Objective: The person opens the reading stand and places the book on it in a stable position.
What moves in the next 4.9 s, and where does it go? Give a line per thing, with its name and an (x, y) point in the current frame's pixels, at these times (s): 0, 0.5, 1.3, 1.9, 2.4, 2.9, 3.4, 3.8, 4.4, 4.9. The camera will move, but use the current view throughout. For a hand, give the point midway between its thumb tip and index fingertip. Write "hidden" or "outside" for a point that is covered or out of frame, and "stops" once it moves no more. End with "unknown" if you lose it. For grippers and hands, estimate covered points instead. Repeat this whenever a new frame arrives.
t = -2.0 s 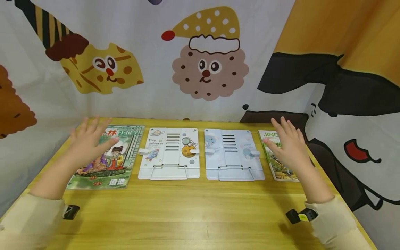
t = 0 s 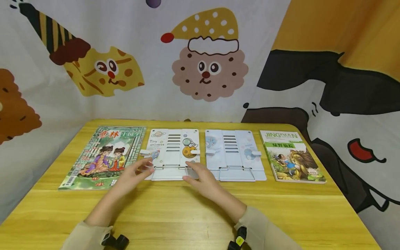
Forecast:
left hand: (154, 164) (155, 171) (155, 172) (155, 173) (148, 147) (152, 139) (153, 142) (150, 141) (150, 137) (150, 131)
right hand: (185, 170) (185, 173) (186, 172) (186, 172) (194, 149) (190, 142) (190, 145) (193, 143) (198, 138) (200, 141)

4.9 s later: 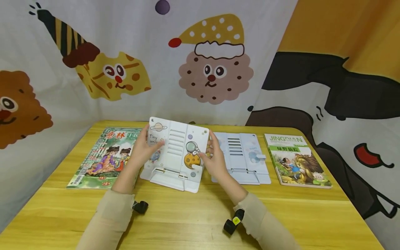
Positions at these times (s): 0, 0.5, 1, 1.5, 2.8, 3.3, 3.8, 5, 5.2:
white cartoon-print reading stand: (176, 153) (169, 154) (165, 161) (161, 163) (161, 161) (161, 162) (160, 162) (168, 162) (170, 163)
left hand: (156, 132) (153, 126) (154, 124) (159, 127) (154, 123) (154, 123) (154, 124) (176, 125) (179, 125)
right hand: (205, 142) (195, 154) (178, 170) (168, 176) (185, 176) (185, 174) (185, 172) (187, 170) (188, 170)

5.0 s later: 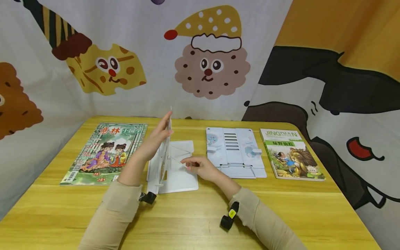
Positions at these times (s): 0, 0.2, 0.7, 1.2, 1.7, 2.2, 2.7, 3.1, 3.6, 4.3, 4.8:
white cartoon-print reading stand: (165, 158) (167, 159) (172, 159) (173, 158) (172, 156) (173, 156) (173, 156) (172, 154) (168, 149) (170, 144) (173, 141)
left hand: (173, 121) (176, 121) (186, 124) (187, 125) (178, 116) (183, 113) (186, 113) (181, 113) (165, 111) (151, 114) (151, 114)
right hand: (185, 166) (185, 166) (185, 166) (185, 166) (193, 159) (186, 162) (179, 163) (181, 160) (189, 146) (200, 125) (201, 118)

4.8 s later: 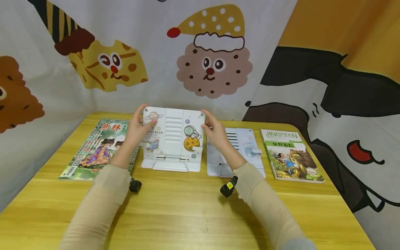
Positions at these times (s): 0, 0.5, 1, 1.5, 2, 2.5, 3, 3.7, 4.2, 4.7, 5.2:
green magazine with two girls on the cover: (104, 149) (104, 149) (104, 149) (104, 149) (104, 149) (104, 150) (103, 153) (98, 158) (97, 159) (90, 156) (83, 147)
left hand: (152, 111) (150, 111) (138, 120) (105, 129) (86, 141) (83, 147) (81, 147) (69, 151) (72, 155) (58, 154) (42, 150)
right hand: (202, 117) (202, 115) (195, 119) (157, 147) (129, 168) (120, 169) (123, 168) (124, 172) (123, 172) (121, 172) (122, 169)

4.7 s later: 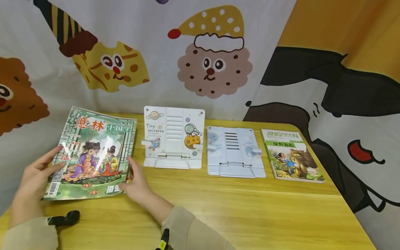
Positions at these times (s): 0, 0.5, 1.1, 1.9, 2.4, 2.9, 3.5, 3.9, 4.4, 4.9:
green magazine with two girls on the cover: (93, 154) (86, 146) (89, 137) (105, 111) (142, 93) (162, 95) (164, 105) (164, 113) (163, 125) (162, 128)
left hand: (62, 153) (47, 148) (45, 142) (62, 123) (104, 105) (132, 104) (137, 111) (139, 119) (139, 129) (137, 132)
right hand: (123, 171) (124, 168) (129, 160) (154, 126) (180, 106) (194, 105) (194, 112) (193, 120) (191, 129) (190, 132)

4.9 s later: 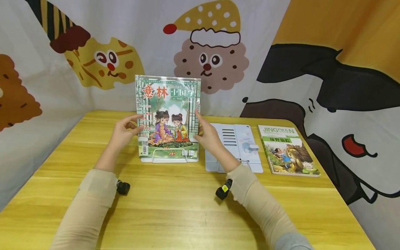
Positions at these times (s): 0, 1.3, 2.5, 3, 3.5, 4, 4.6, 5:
left hand: (143, 121) (200, 139) (219, 165) (222, 165) (224, 167) (224, 168) (225, 163) (222, 145)
right hand: (196, 123) (239, 147) (251, 165) (250, 166) (251, 169) (252, 170) (253, 165) (258, 142)

